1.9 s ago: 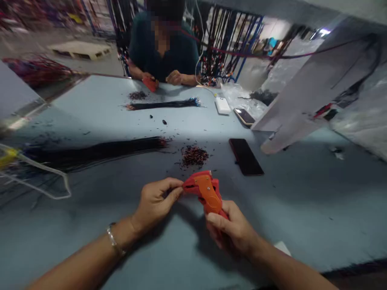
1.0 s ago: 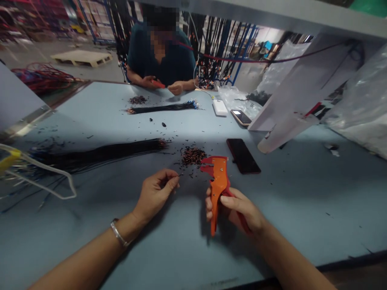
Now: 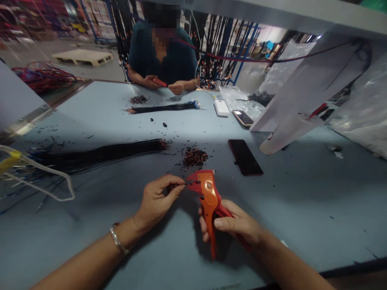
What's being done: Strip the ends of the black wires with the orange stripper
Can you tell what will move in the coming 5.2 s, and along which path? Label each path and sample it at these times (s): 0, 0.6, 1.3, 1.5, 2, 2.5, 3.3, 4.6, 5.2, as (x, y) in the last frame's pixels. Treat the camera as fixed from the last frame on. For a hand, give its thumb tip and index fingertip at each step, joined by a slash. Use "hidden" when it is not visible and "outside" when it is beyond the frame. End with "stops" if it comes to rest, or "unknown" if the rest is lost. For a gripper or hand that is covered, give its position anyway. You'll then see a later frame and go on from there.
orange and red wire stripper: (209, 198) (210, 200) (212, 198) (212, 198) (211, 199) (211, 199) (214, 191) (193, 195) (192, 193)
left hand: (182, 185)/(184, 187) (182, 188)/(185, 189) (183, 187)/(186, 186) (183, 186)/(185, 187) (183, 186)/(187, 187) (182, 186)/(184, 189) (183, 185)/(182, 191) (191, 196)/(191, 191) (193, 193)/(188, 200)
right hand: (216, 224)/(202, 214) (215, 218)/(203, 221) (213, 213)/(208, 219) (213, 213)/(208, 219) (213, 217)/(206, 219) (213, 217)/(205, 218) (210, 212)/(211, 212) (203, 199)/(199, 183) (204, 198)/(198, 184)

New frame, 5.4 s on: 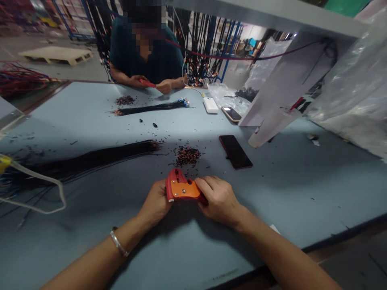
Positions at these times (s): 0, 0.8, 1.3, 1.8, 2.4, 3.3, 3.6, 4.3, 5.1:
orange and red wire stripper: (188, 189) (197, 177) (209, 180) (205, 190) (207, 192) (207, 193) (207, 193) (213, 183) (204, 189)
left hand: (186, 191)/(181, 200) (183, 178)/(183, 181) (178, 176)/(180, 174) (179, 180)/(178, 171) (180, 182)/(181, 173) (182, 183)/(183, 186) (182, 184)/(183, 188) (180, 180)/(181, 182) (180, 179)/(180, 185)
right hand: (199, 195)/(194, 185) (199, 192)/(198, 182) (212, 194)/(201, 189) (211, 209)/(200, 206) (208, 208)/(204, 209) (210, 209)/(203, 210) (208, 209)/(206, 212) (214, 200)/(205, 199) (211, 201)/(206, 188)

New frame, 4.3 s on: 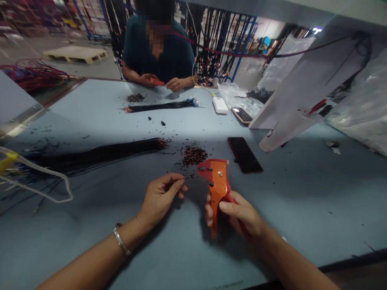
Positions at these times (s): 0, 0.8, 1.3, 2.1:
orange and red wire stripper: (219, 186) (209, 191) (197, 199) (193, 188)
left hand: (185, 180)/(185, 183) (185, 180)/(184, 186) (190, 190)/(188, 192) (196, 187)/(189, 202)
right hand: (220, 204)/(209, 202) (216, 205)/(211, 190) (208, 202)/(203, 185) (206, 199)/(202, 194)

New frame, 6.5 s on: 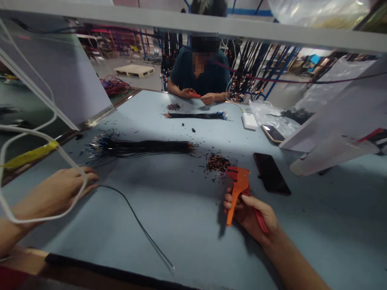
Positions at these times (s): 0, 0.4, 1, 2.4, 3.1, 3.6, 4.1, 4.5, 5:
orange and red wire stripper: (239, 188) (240, 188) (240, 186) (243, 192) (236, 184) (220, 180) (216, 180) (214, 179) (225, 174)
thin black wire with blue tip: (129, 205) (130, 199) (132, 186) (157, 170) (157, 172) (159, 172) (161, 171) (161, 169) (158, 170)
right hand: (242, 197)/(232, 191) (242, 197)/(232, 191) (242, 197)/(232, 190) (237, 211)/(236, 207) (235, 201)/(226, 192) (225, 196)/(223, 183) (227, 196)/(223, 182) (226, 192)/(223, 186) (224, 188)/(226, 188)

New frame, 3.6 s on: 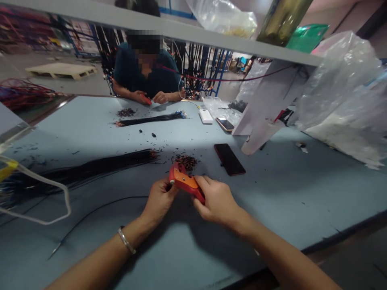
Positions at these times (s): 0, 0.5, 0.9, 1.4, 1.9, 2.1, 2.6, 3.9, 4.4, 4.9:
orange and red wire stripper: (188, 184) (185, 185) (184, 184) (192, 176) (200, 183) (199, 184) (197, 190) (200, 190) stops
thin black wire with blue tip: (113, 201) (116, 199) (117, 197) (112, 199) (104, 203) (104, 204) (111, 199) stops
left hand: (183, 181)/(185, 184) (182, 186)/(184, 188) (183, 185)/(184, 188) (179, 179)/(180, 182) (172, 177)/(171, 180) (171, 176)/(171, 179) (175, 180)/(177, 181) stops
right hand: (196, 198)/(192, 185) (198, 197)/(192, 184) (197, 193)/(193, 188) (194, 191)/(195, 189) (203, 195)/(194, 194) (203, 198)/(193, 196) (203, 207)/(191, 204) (206, 209)/(193, 205) stops

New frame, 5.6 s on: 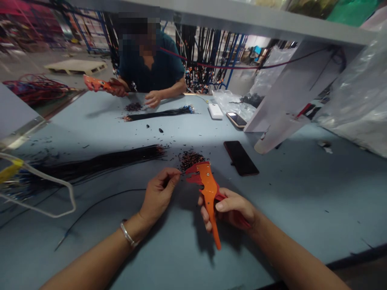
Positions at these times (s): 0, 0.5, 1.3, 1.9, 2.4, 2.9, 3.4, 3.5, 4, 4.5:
left hand: (179, 175)/(180, 176) (176, 175)/(177, 177) (180, 177)/(182, 178) (179, 176)/(180, 177) (180, 179)/(181, 181) (182, 182)/(183, 186) stops
right hand: (217, 209)/(201, 205) (216, 207)/(200, 202) (213, 208)/(198, 203) (216, 213)/(200, 203) (211, 213)/(198, 204) (216, 215)/(203, 209) (219, 217)/(206, 210) (219, 218)/(206, 210) (217, 219)/(208, 212) (209, 216)/(210, 217)

